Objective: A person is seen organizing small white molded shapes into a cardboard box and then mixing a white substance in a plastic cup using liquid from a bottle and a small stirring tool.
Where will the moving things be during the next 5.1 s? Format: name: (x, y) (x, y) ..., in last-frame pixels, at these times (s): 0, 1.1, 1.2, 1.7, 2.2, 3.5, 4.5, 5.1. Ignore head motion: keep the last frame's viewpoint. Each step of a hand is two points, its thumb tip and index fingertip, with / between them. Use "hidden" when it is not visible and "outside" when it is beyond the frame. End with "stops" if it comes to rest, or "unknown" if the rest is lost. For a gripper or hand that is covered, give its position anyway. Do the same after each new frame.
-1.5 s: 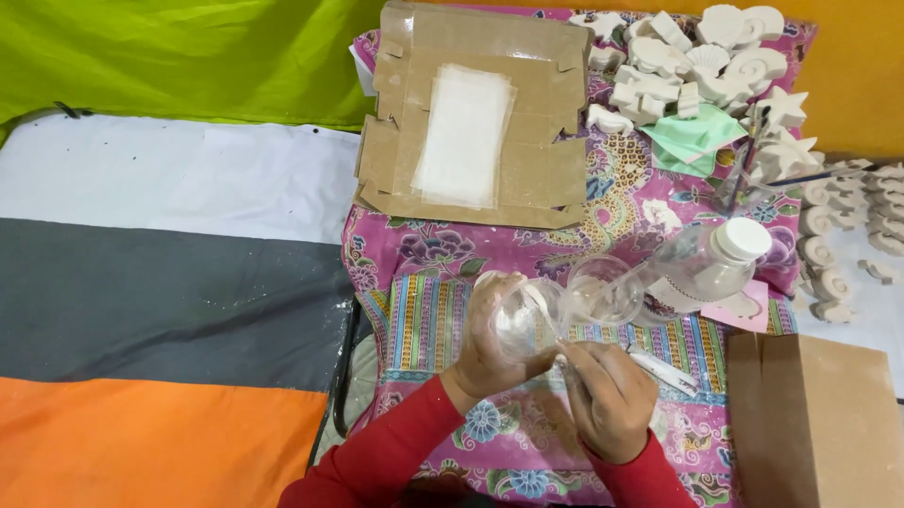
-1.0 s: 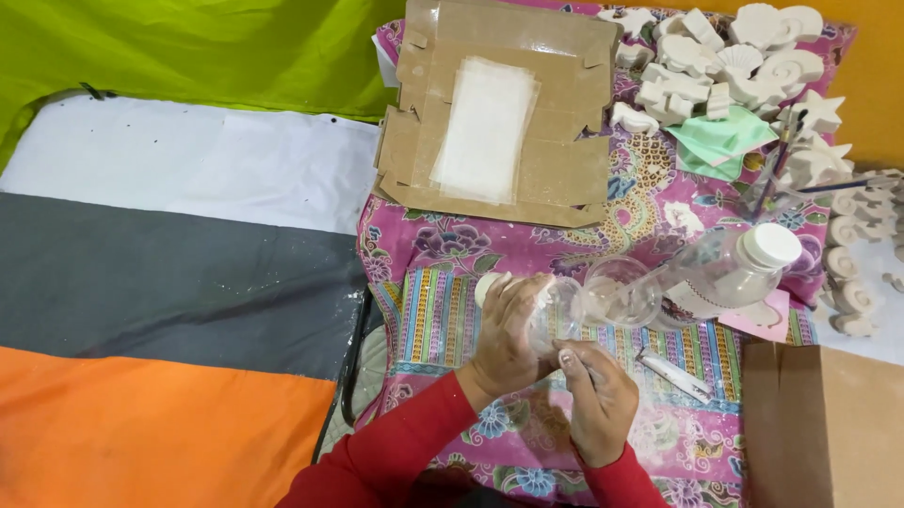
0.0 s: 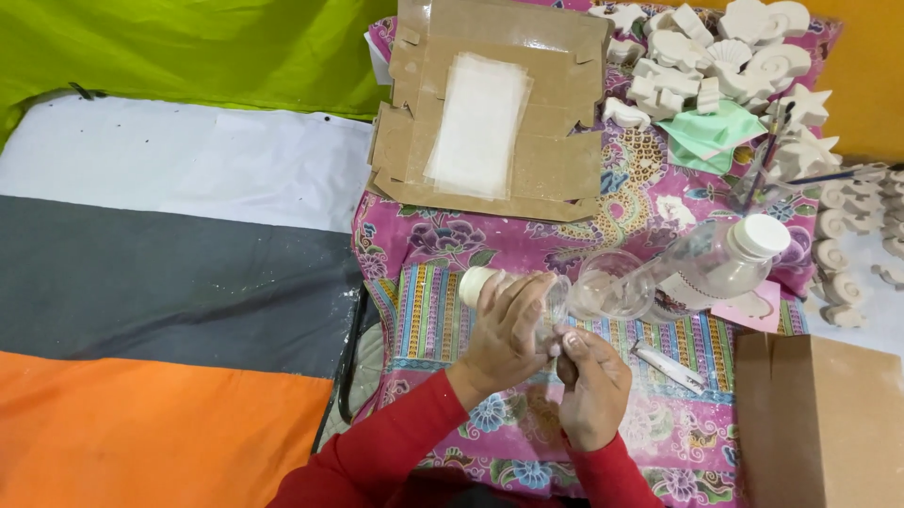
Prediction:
clear plastic spoon: (554, 329) (546, 323) (548, 325) (560, 315) (569, 309) (627, 303) (552, 331) (567, 315)
left hand: (562, 331)/(550, 286) (570, 334)/(518, 276) (572, 337)/(525, 267) (555, 324)/(507, 267) (559, 324)/(497, 257) (557, 328)/(493, 257) (577, 347)/(553, 274) (561, 328)/(506, 265)
right hand: (575, 341)/(565, 328) (565, 344)/(558, 330) (564, 349)/(554, 336) (603, 326)/(593, 316) (635, 326)/(623, 316) (659, 341)/(654, 333) (567, 349)/(557, 335) (613, 325)/(605, 316)

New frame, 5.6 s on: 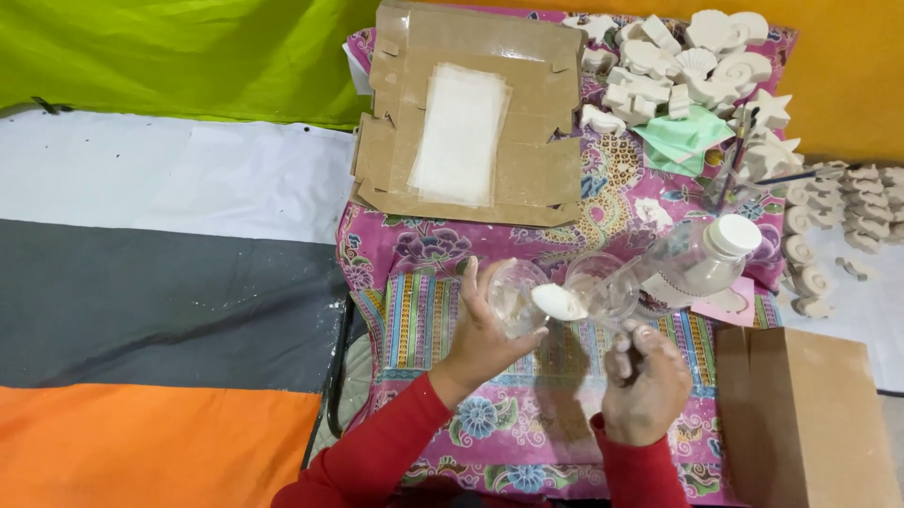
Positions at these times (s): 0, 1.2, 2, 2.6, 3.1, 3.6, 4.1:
clear plastic spoon: (579, 310) (533, 321) (528, 327) (554, 312) (612, 303) (607, 303) (546, 313)
left hand: (541, 329)/(474, 259) (556, 344)/(496, 276) (557, 341)/(512, 287) (544, 323)/(486, 268) (538, 328)/(468, 254) (541, 327)/(472, 253) (545, 342)/(464, 261)
right hand: (651, 332)/(638, 323) (548, 346)/(543, 329) (535, 346)/(529, 331) (596, 327)/(588, 315) (682, 343)/(674, 330) (631, 340)/(631, 329) (548, 355)/(556, 306)

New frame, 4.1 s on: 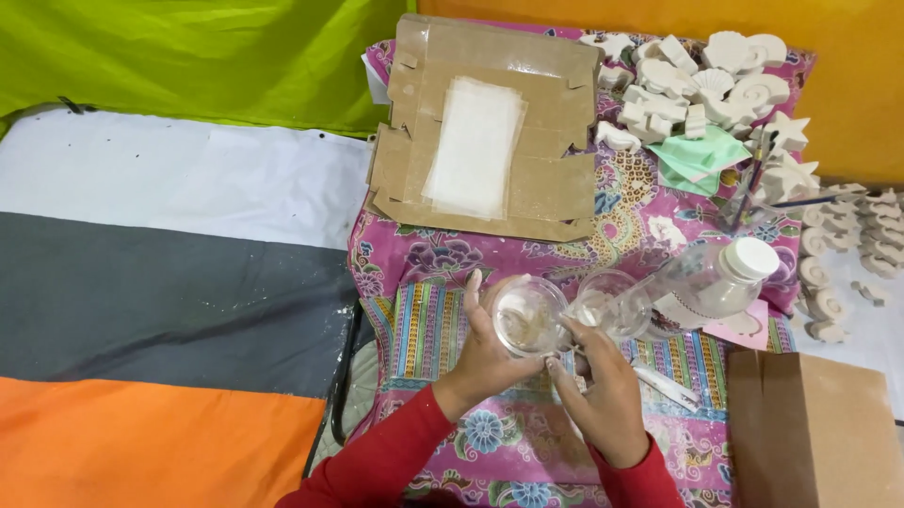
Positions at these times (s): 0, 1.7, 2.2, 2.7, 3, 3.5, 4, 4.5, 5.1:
clear plastic cup of white powder: (527, 316) (835, 380) (800, 367) hidden hidden hidden hidden hidden hidden
clear plastic mixing cup: (610, 305) (610, 305) (610, 305) (605, 310) (566, 340) (543, 367) (546, 368) (547, 369) (539, 327)
clear plastic spoon: (554, 327) (872, 395) hidden hidden hidden hidden hidden hidden hidden
small clear stirring stick: hidden (628, 308) (628, 308) (617, 304) (591, 364) (543, 358) (547, 385) (547, 362) (547, 351)
left hand: (552, 356)/(474, 272) (443, 292)/(449, 264) (597, 353)/(568, 261) (626, 353)/(581, 249) (576, 384)/(537, 297) (556, 412)/(526, 327) (547, 409)/(532, 322) (554, 409)/(534, 323) (554, 370)/(517, 279)
right hand: (555, 369)/(564, 320) (881, 409)/(885, 410) outside (855, 471)/(848, 456) (606, 372)/(647, 328) (551, 357)/(549, 350) (549, 394)/(540, 382) (557, 363)/(551, 359) (613, 368)/(643, 335)

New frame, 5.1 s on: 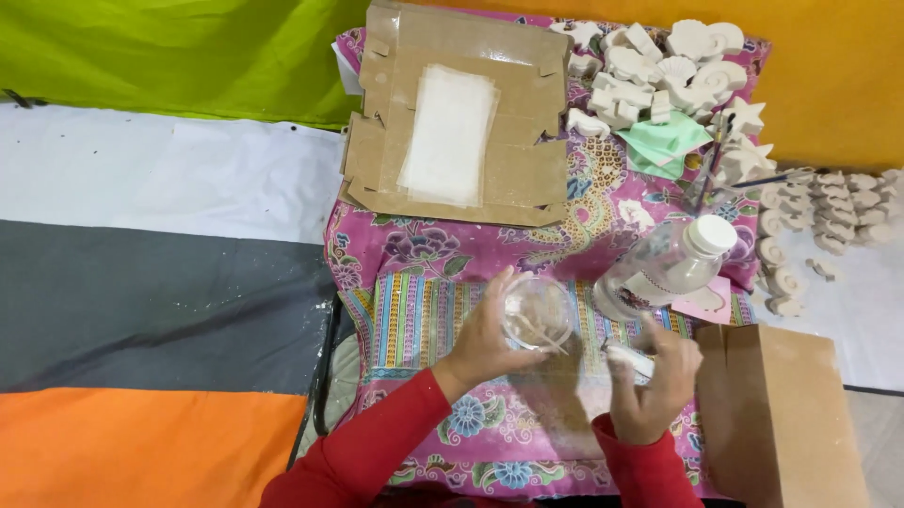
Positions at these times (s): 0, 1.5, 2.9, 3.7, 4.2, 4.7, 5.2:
clear plastic mixing cup: (537, 313) (552, 270) stops
clear plastic bottle with label: (660, 270) (612, 434) (652, 352) (651, 346) stops
white bottle cap: (712, 234) (628, 432) hidden hidden hidden hidden hidden
left hand: (554, 355)/(514, 268) (580, 396)/(679, 425) (515, 331)/(533, 289) stops
right hand: (612, 349)/(639, 317) (632, 446)/(628, 348) (650, 406)/(682, 313) (661, 397)/(683, 304) stops

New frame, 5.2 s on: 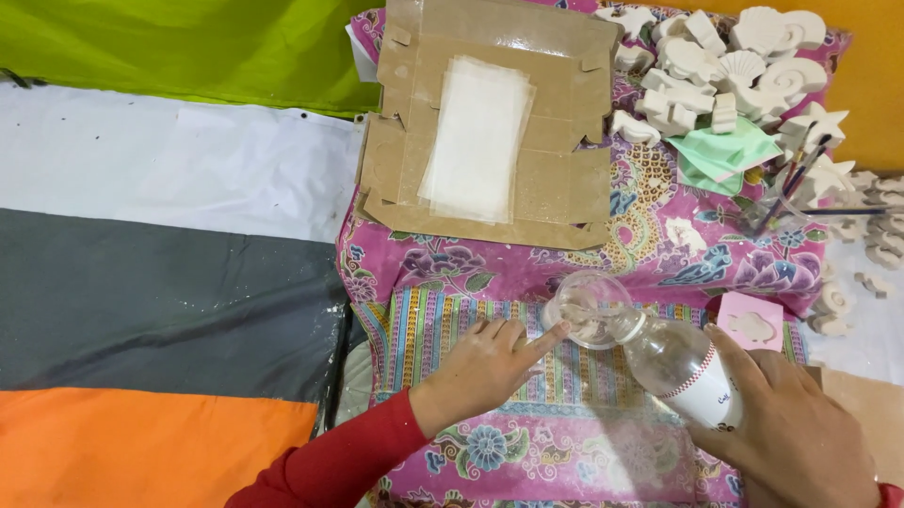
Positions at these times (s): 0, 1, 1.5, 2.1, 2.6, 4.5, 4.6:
clear plastic bottle with label: (682, 371) (680, 372) (681, 372) (682, 374) (614, 420) hidden (638, 503)
white bottle cap: hidden hidden hidden (531, 360) (584, 415) outside outside
left hand: (536, 358)/(563, 320) (538, 357)/(563, 320) (538, 359)/(563, 321) (541, 360)/(550, 316) (583, 400)/(595, 346) outside outside
right hand: (697, 436)/(721, 334) (692, 437)/(722, 335) (691, 432)/(723, 335) (683, 444)/(720, 340) (586, 463)/(658, 383) unknown

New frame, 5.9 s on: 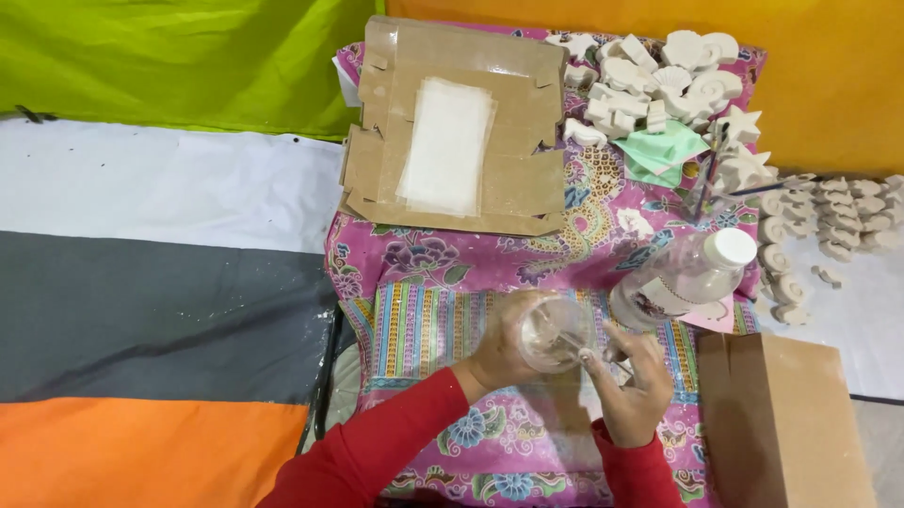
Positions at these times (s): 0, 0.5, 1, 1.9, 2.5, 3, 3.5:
clear plastic mixing cup: (552, 334) (541, 342) (540, 340) (542, 335) (538, 330) (540, 333) (539, 306)
small clear stirring stick: (568, 340) (552, 357) (548, 350) (538, 349) (533, 343) (535, 339) (551, 333)
left hand: (574, 358)/(539, 301) (555, 363)/(527, 316) (556, 382)/(526, 324) (557, 371)/(526, 329) (555, 361)/(524, 319) (556, 369)/(524, 326) (568, 337)/(523, 279)
right hand: (581, 356)/(605, 326) (553, 371)/(562, 353) (557, 351)/(550, 344) (546, 358)/(541, 355) (536, 350)/(533, 344) (541, 337)/(546, 353) (688, 408)/(713, 388)

